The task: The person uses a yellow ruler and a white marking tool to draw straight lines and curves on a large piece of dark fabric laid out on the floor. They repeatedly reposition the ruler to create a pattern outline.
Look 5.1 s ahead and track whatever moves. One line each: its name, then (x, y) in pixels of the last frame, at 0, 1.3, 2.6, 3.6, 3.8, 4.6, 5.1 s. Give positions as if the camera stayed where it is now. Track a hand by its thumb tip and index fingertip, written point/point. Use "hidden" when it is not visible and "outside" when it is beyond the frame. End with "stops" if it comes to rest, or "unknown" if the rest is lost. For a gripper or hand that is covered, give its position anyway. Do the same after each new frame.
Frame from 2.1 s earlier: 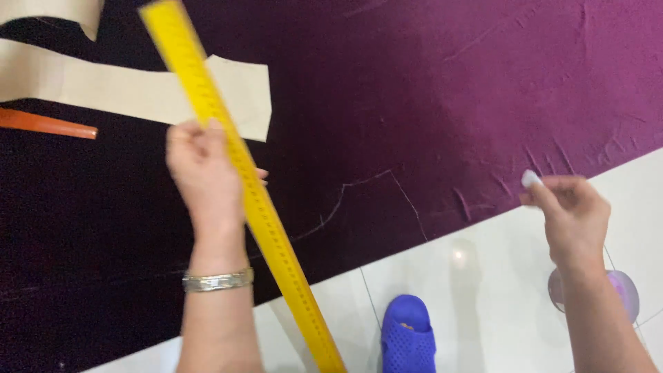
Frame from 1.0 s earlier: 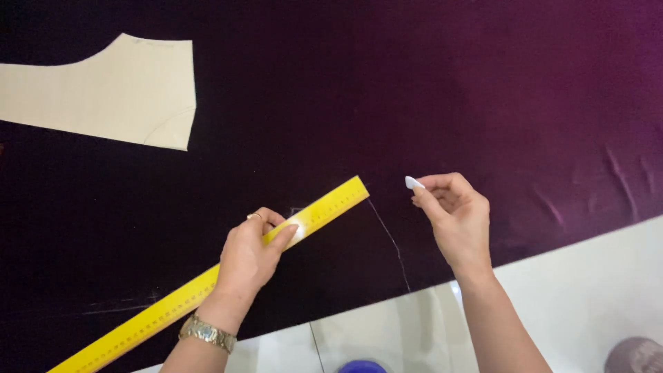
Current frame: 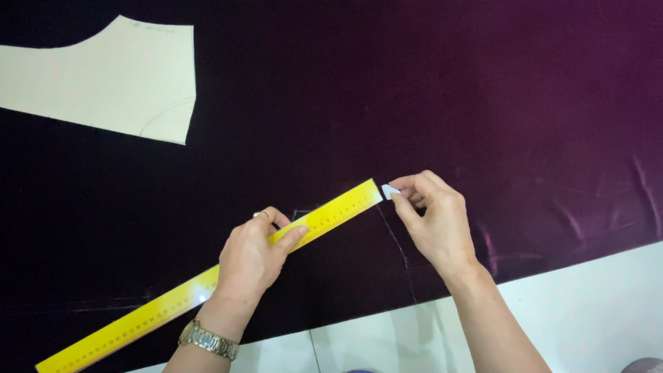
yellow ruler: (207, 283) (315, 290) (345, 202) (430, 306) stops
white tailor's chalk: (390, 191) (421, 242) (444, 307) outside stops
left hand: (302, 233)/(288, 234) (332, 283)/(315, 287) (311, 229)/(305, 235) (395, 255)/(372, 197) stops
right hand: (394, 197)/(392, 186) (423, 247)/(422, 245) (451, 312)/(441, 297) outside stops

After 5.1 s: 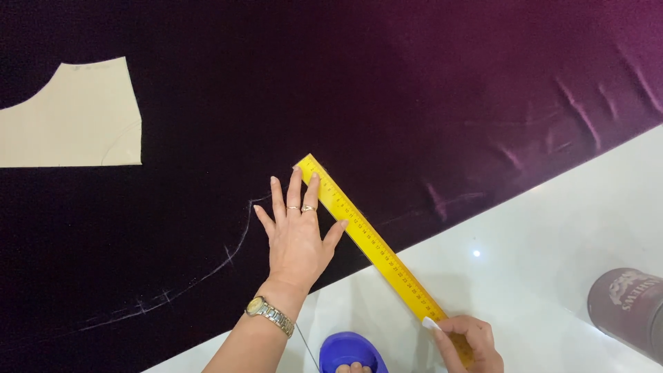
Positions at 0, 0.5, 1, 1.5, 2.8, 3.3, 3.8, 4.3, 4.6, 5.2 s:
yellow ruler: (387, 262) (380, 255) (372, 265) (378, 263) (348, 277) (356, 260) (352, 252) (354, 254) (355, 255) (350, 257)
white tailor's chalk: (430, 324) (414, 275) (305, 163) (363, 220) (402, 312) (329, 122) (294, 129) (293, 153) (298, 157) (316, 145)
left hand: (344, 223)/(313, 176) (345, 222)/(313, 175) (350, 236)/(311, 178) (355, 231)/(317, 178) (317, 218)/(328, 226) (320, 202)/(329, 226) (315, 199)/(322, 223) (316, 201)/(326, 211) (316, 202)/(326, 212) (312, 203)/(320, 220)
right hand: (430, 336)/(433, 329) (419, 280)/(419, 281) (312, 166)/(304, 156) (370, 220)/(368, 223) (403, 314)/(406, 313) (332, 121)/(333, 115) (294, 134)/(292, 124) (298, 153)/(290, 152) (303, 154)/(296, 157) (319, 144)/(315, 146)

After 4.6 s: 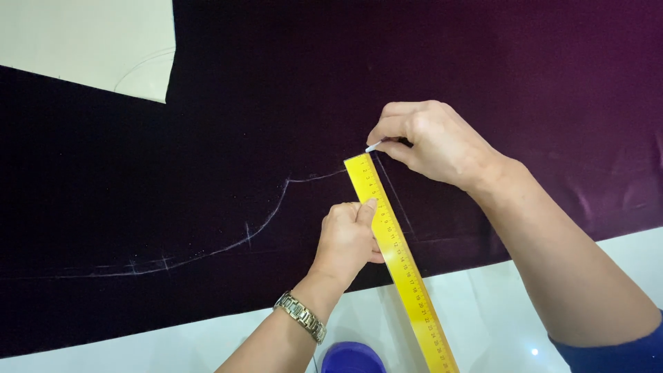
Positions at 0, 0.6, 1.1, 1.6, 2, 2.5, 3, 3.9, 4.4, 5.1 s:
yellow ruler: (405, 275) (399, 275) (16, 240) (75, 351) outside outside outside (204, 372) (216, 372) (226, 366)
white tailor's chalk: (373, 147) (407, 140) (295, 127) (79, 160) (140, 227) (142, 256) (148, 264) (164, 271) (182, 256) (180, 264)
left hand: (375, 203)/(378, 215) (368, 202)/(372, 224) outside (10, 277)/(34, 310) (164, 338)/(173, 331) (178, 332)/(180, 319) (178, 331)/(180, 319) (182, 329)/(182, 318) (194, 331)/(198, 321) (207, 321)/(208, 313)
right hand: (380, 146)/(371, 147) (412, 141)/(405, 141) (292, 129)/(303, 130) (75, 163)/(74, 155) (145, 230)/(139, 225) (146, 256)/(141, 256) (153, 262)/(149, 265) (169, 270)/(165, 273) (187, 254)/(180, 259) (182, 261)/(177, 264)

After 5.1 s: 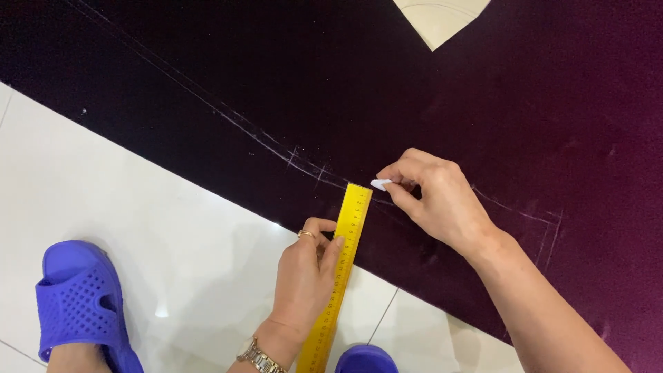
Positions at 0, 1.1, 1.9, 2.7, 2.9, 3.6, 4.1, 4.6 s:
yellow ruler: (337, 285) (312, 273) (390, 301) (416, 281) (421, 272) (421, 263) (420, 268) (461, 292)
white tailor's chalk: (380, 184) (478, 246) (614, 286) (566, 178) (554, 176) (506, 179) (489, 180) (557, 193)
left hand: (343, 239)/(337, 232) (315, 200)/(321, 207) (434, 203)/(435, 210) (441, 225)/(426, 228) (449, 227)/(433, 229) (445, 224)/(428, 228) (436, 224)/(425, 233) (469, 248)/(460, 263)
right hand: (385, 184)/(377, 183) (488, 255)/(476, 240) (642, 307)/(621, 282) (574, 185)/(574, 176) (563, 183)/(559, 171) (514, 182)/(505, 173) (498, 183)/(488, 182) (560, 198)/(552, 191)

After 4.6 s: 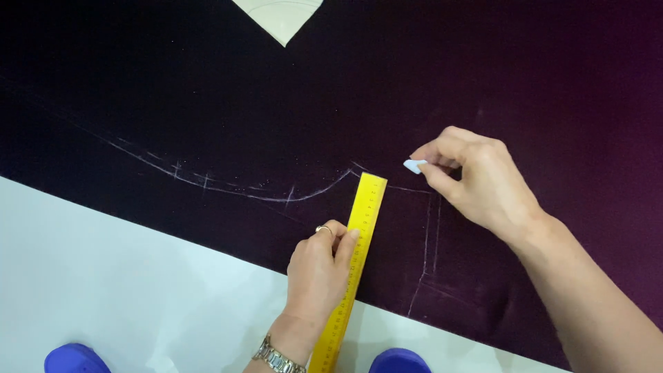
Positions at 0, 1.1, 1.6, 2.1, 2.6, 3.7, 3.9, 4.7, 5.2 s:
yellow ruler: (352, 278) (357, 278) (372, 280) (380, 278) (380, 279) (259, 301) (262, 302) (268, 300) (267, 299)
white tailor's chalk: (414, 165) (382, 172) (441, 166) (424, 170) (416, 176) (303, 175) (292, 181) (274, 184) (267, 190)
left hand: (356, 233)/(352, 249) (358, 229)/(354, 249) (371, 236)/(365, 257) (382, 236)/(375, 253) (381, 234)/(376, 255) (251, 250)/(256, 272) (262, 253)/(266, 265) stops
right hand: (418, 169)/(410, 164) (385, 173)/(378, 172) (440, 168)/(434, 165) (427, 172)/(418, 169) (420, 178)/(414, 177) (309, 177)/(298, 169) (295, 182)/(289, 180) (278, 185)/(271, 185) (272, 192)/(269, 191)

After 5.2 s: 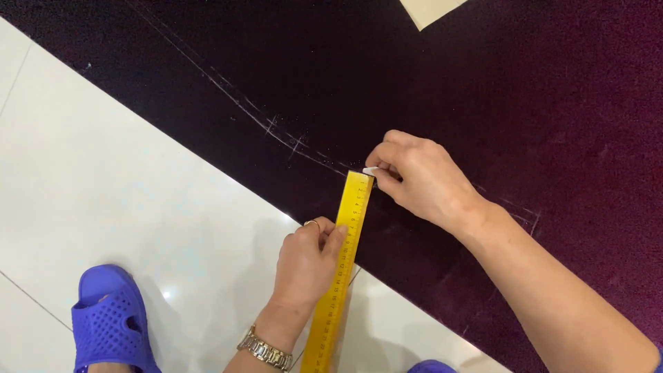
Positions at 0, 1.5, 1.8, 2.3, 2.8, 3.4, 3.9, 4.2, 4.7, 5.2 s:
yellow ruler: (339, 278) (371, 279) (370, 283) (332, 233) (423, 307) (423, 297) (422, 295) (423, 296) (454, 300) (471, 299)
white tailor's chalk: (370, 170) (395, 177) (405, 177) (557, 106) (480, 176) (446, 172) (419, 177) (407, 182) (462, 157) (459, 155)
left hand: (347, 228)/(348, 243) (372, 235)/(368, 258) (371, 234)/(368, 259) (263, 98)/(267, 119) (402, 247)/(401, 268) (408, 243)/(406, 246) (405, 243)/(408, 250) (407, 244)/(408, 250) (427, 244)/(433, 264) (441, 238)/(446, 259)
right hand: (375, 173)/(372, 171) (400, 179)/(392, 176) (417, 179)/(420, 189) (559, 113)/(576, 98) (481, 187)/(480, 169) (451, 177)/(444, 167) (426, 177)/(416, 174) (417, 180)/(408, 181) (464, 158)/(457, 158) (460, 157)/(456, 157)

